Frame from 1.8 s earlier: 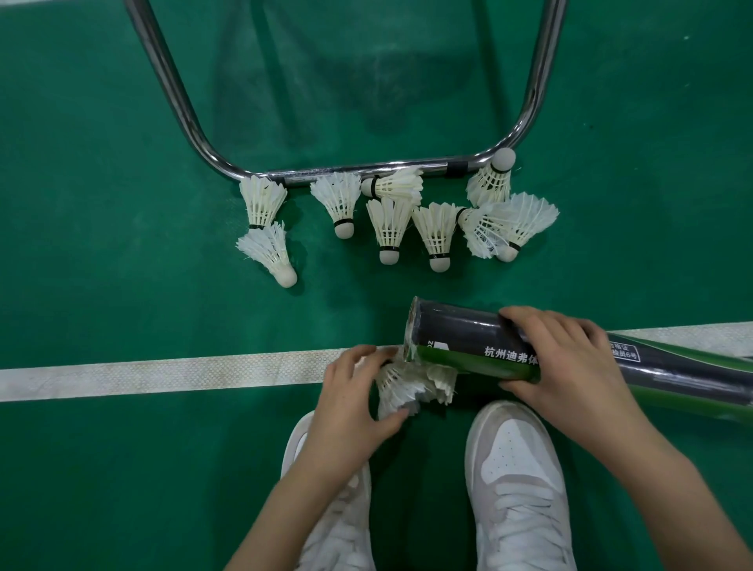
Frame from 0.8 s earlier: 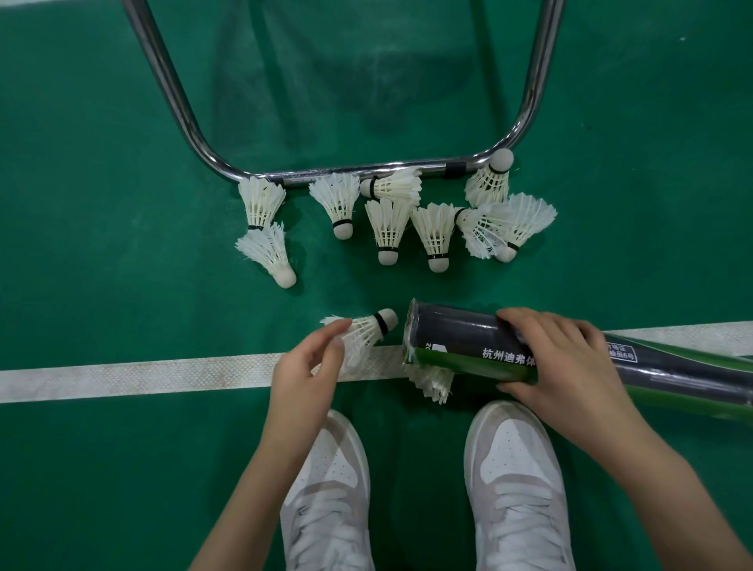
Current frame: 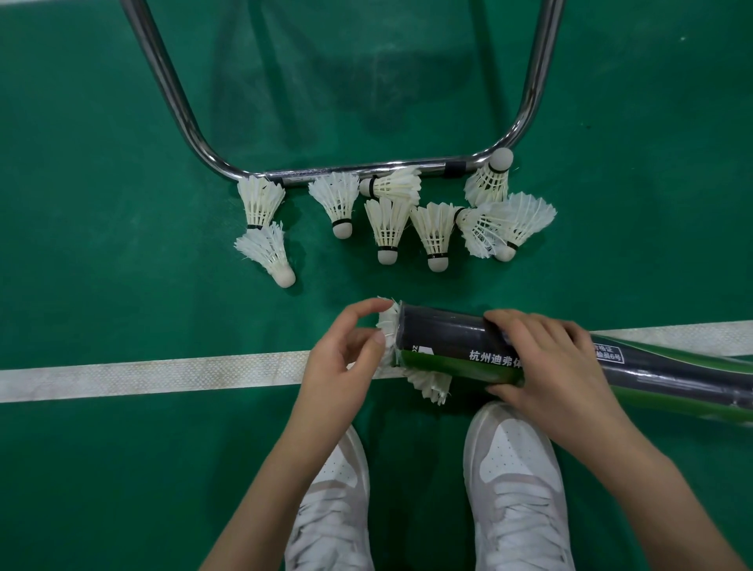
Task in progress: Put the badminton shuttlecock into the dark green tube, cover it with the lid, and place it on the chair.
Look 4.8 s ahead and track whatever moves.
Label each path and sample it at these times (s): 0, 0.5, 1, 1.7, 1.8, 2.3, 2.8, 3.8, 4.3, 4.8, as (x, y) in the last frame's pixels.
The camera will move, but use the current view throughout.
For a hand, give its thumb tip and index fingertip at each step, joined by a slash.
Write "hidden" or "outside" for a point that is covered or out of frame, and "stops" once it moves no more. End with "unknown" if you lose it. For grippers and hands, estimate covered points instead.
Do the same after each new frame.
dark green shuttlecock tube: (579, 363) (575, 365) (575, 364) (573, 364) (571, 364) (572, 363) (573, 357) (442, 135) (505, 42) (564, 68)
left hand: (382, 333)/(397, 306) (414, 352)/(424, 324) (435, 360)/(447, 332) (443, 363)/(449, 335) (443, 362)/(448, 335) (442, 369)/(454, 326) (440, 356)/(434, 260) (398, 27)/outside outside unknown
right hand: (488, 400)/(486, 318) (484, 402)/(484, 320) (483, 398)/(481, 320) (476, 399)/(473, 321) (475, 399)/(472, 321) (475, 400)/(472, 320) (470, 391)/(473, 308) (397, 214)/(450, 72) (427, 149)/outside (452, 172)/outside

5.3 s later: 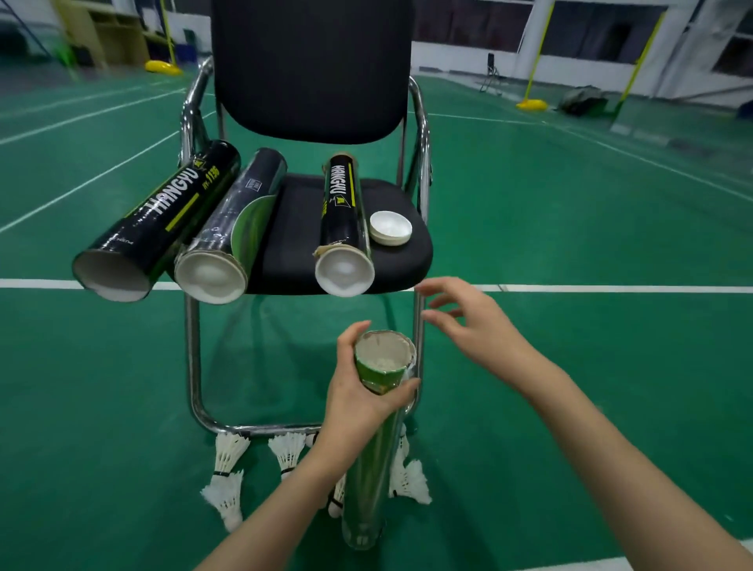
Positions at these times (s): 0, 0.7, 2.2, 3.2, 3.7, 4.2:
dark green shuttlecock tube: (374, 441) (368, 432) (384, 451) (391, 447) stops
white tube lid: (391, 225) (386, 222) (397, 354) (409, 358) stops
left hand: (422, 384)/(379, 325) (412, 384)/(367, 327) (437, 397)/(390, 326) (440, 399)/(404, 338) (458, 399)/(416, 342) (441, 398)/(410, 349)
right hand: (422, 315)/(413, 292) (382, 225)/(381, 227) (414, 369)/(407, 373) (388, 368)/(399, 327) (397, 369)/(400, 339) (390, 371)/(398, 334)

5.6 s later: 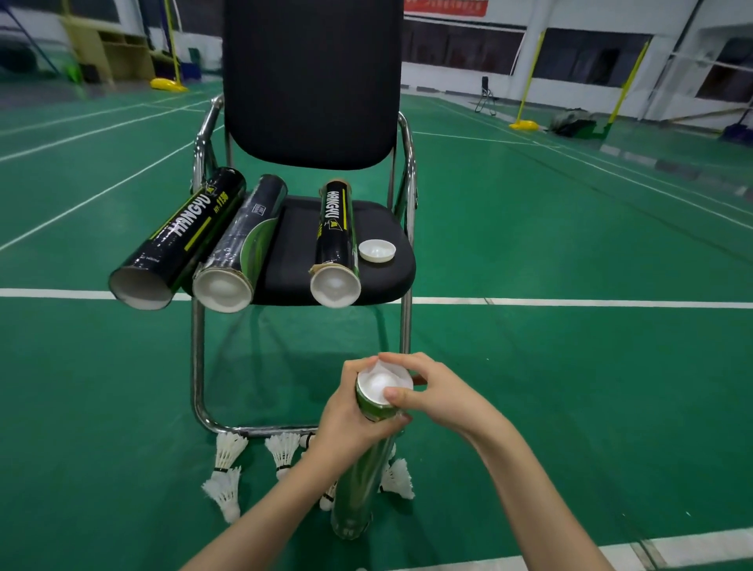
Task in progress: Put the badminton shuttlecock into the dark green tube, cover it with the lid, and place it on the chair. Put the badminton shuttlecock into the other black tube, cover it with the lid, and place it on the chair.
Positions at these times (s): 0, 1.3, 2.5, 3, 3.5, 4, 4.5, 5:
dark green shuttlecock tube: (367, 453) (454, 258) (295, 229) (289, 238) stops
black HANGYU shuttlecock tube: (182, 235) (182, 235) (182, 235) (182, 235) (181, 227) (143, 210) (356, 210) (446, 381)
white tube lid: (385, 383) (485, 193) (284, 277) (279, 297) stops
left hand: (409, 416)/(381, 364) (491, 283)/(470, 139) (285, 308)/(274, 252) (248, 284)/(230, 247) (162, 277)/(151, 253) (111, 279)/(92, 247) (233, 263)/(243, 229) (330, 400)/(339, 378)
right hand: (378, 388)/(376, 350) (478, 226)/(500, 140) (297, 287)/(291, 239) (298, 296)/(283, 258) (290, 289)/(285, 246) (290, 284)/(285, 235) (314, 279)/(320, 194) (385, 422)/(384, 341)

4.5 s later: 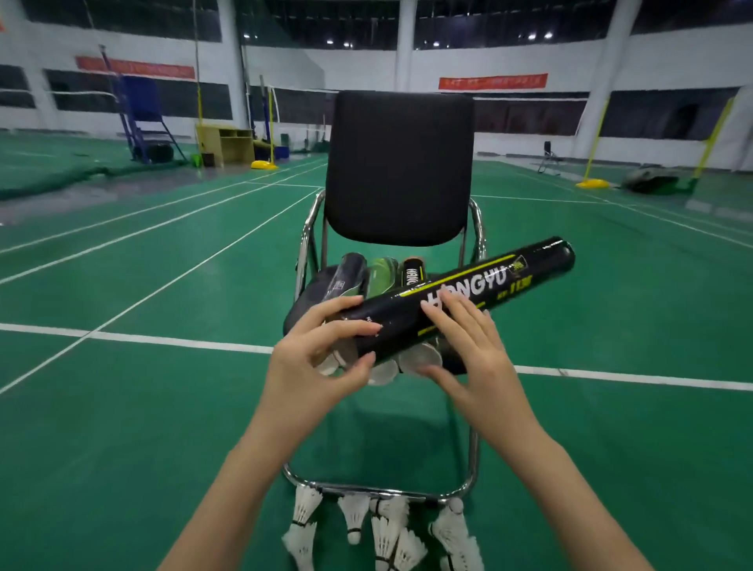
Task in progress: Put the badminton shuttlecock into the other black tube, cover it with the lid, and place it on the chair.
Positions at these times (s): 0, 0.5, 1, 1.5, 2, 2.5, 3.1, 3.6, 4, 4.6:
black HANGYU shuttlecock tube: (447, 301) (527, 460) outside outside outside outside outside outside outside outside
left hand: (374, 354)/(380, 329) (427, 467)/(435, 447) (424, 558)/(433, 536) outside outside outside outside outside outside outside
right hand: (418, 361)/(427, 296) (474, 494)/(470, 415) outside/(457, 535) outside outside outside outside outside outside outside

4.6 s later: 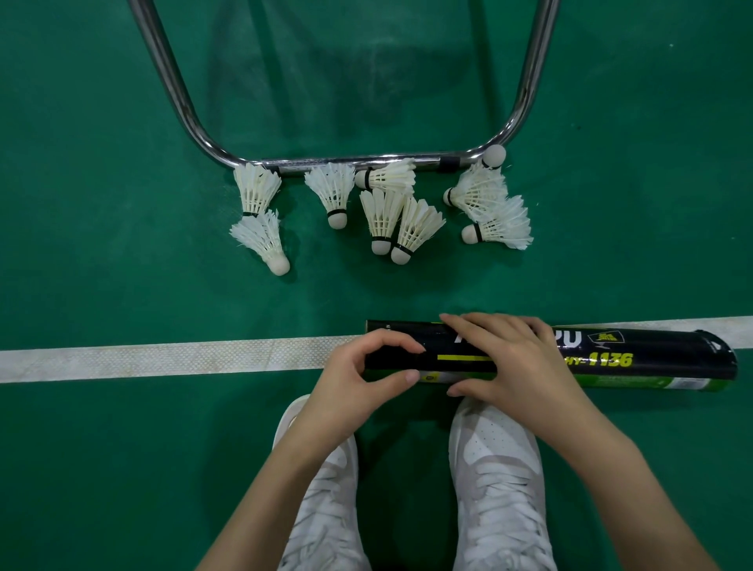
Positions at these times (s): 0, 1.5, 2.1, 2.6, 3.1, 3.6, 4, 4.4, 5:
black HANGYU shuttlecock tube: (551, 354) (542, 338) (544, 342) (547, 342) (545, 340) (548, 339) (549, 339) (550, 340) (556, 338)
white feather shuttlecock: (261, 241) (262, 239) (314, 281) (337, 308) (363, 313) hidden hidden hidden hidden
left hand: (419, 372)/(423, 351) (272, 247)/(239, 195) (301, 294)/(280, 257) (320, 303)/(291, 264) (359, 309)/(350, 276) (386, 316)/(371, 274) (413, 327)/(396, 273) (429, 334)/(430, 303) (412, 321)/(423, 294)
right hand: (444, 394)/(444, 318) (438, 349)/(443, 274) (434, 355)/(439, 281) (436, 353)/(443, 280) (437, 351)/(442, 277) (439, 348)/(444, 276) (438, 354)/(443, 279) (437, 357)/(442, 283) (442, 347)/(448, 275)

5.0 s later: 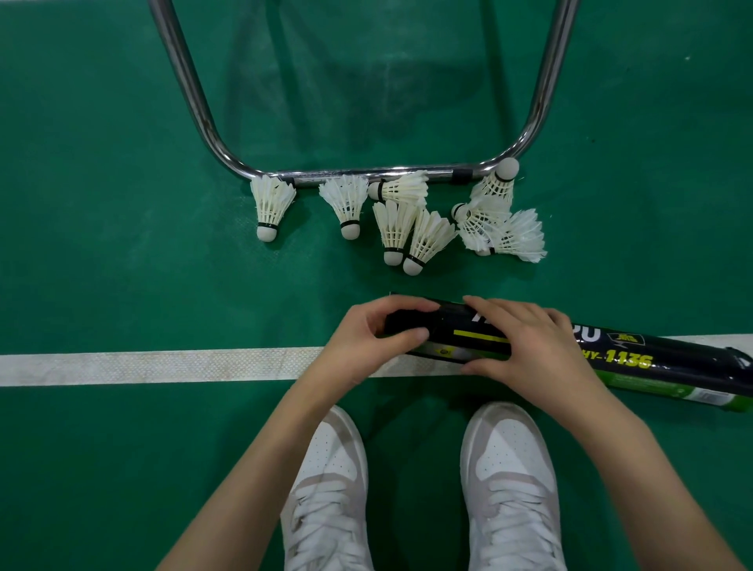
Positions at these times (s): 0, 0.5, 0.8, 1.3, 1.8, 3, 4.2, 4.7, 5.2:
black HANGYU shuttlecock tube: (572, 352) (591, 345) (595, 347) (591, 351) (587, 357) (583, 364) (578, 363) (591, 354) (599, 356)
white feather shuttlecock: (427, 240) (427, 240) (436, 239) (404, 292) (366, 329) hidden hidden hidden hidden
white feather shuttlecock: (480, 224) (480, 224) (480, 224) (480, 224) (480, 224) (480, 224) (480, 224) (480, 224) (449, 234)
left hand: (425, 332)/(436, 305) (415, 241)/(432, 204) (422, 242)/(453, 198) (397, 281)/(407, 233) (354, 330)/(339, 292) (429, 357)/(410, 303) (440, 362)/(448, 326) (394, 287)/(399, 264) (435, 258)/(429, 218)
right hand: (454, 359)/(461, 287) (471, 348)/(481, 275) (478, 348)/(488, 277) (475, 354)/(483, 284) (472, 363)/(478, 293) (462, 376)/(466, 303) (455, 377)/(458, 303) (470, 359)/(477, 289) (477, 360)/(486, 290)

